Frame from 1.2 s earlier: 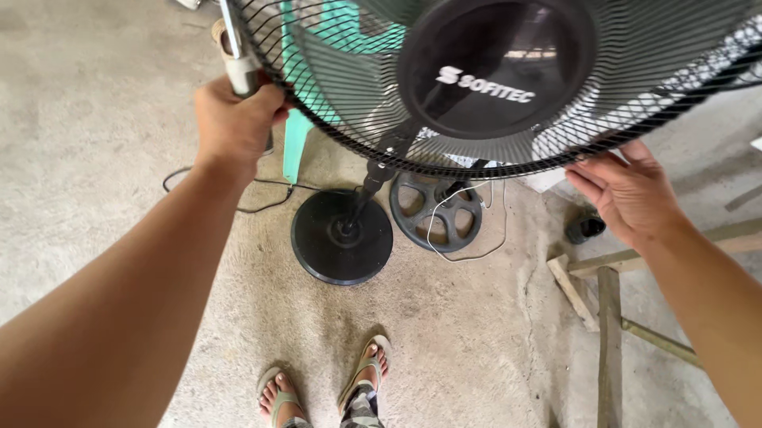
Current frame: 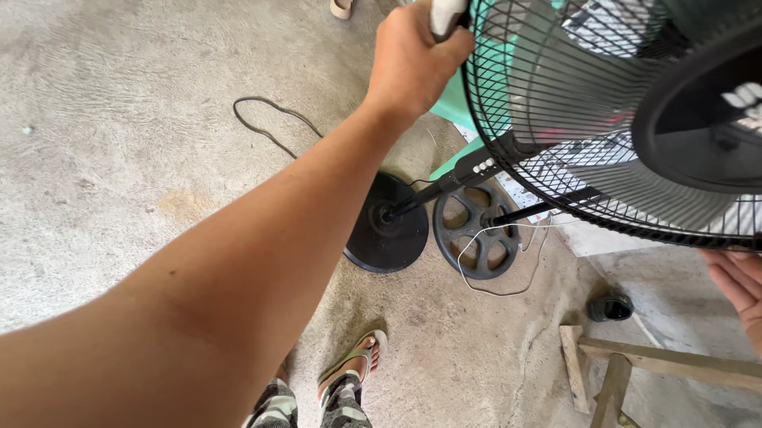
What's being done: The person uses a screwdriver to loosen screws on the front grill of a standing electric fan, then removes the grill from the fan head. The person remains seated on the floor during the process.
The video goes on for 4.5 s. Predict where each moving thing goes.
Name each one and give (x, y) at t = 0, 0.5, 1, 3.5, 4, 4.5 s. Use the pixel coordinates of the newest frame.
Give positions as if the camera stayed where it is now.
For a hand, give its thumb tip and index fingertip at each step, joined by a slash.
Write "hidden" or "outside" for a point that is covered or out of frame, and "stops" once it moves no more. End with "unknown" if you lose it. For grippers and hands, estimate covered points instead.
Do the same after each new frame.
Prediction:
screwdriver with gray and white handle: (445, 17) (462, 30) (436, 54) hidden (485, 194) (492, 193)
left hand: (464, 33)/(454, 30) (484, 45)/(484, 40) (470, 55)/(468, 56) unknown
right hand: (749, 272)/(736, 270) (756, 267)/(742, 256) outside/(749, 257) (581, 245)/(576, 239) (590, 262)/(582, 244) (590, 269)/(584, 259)

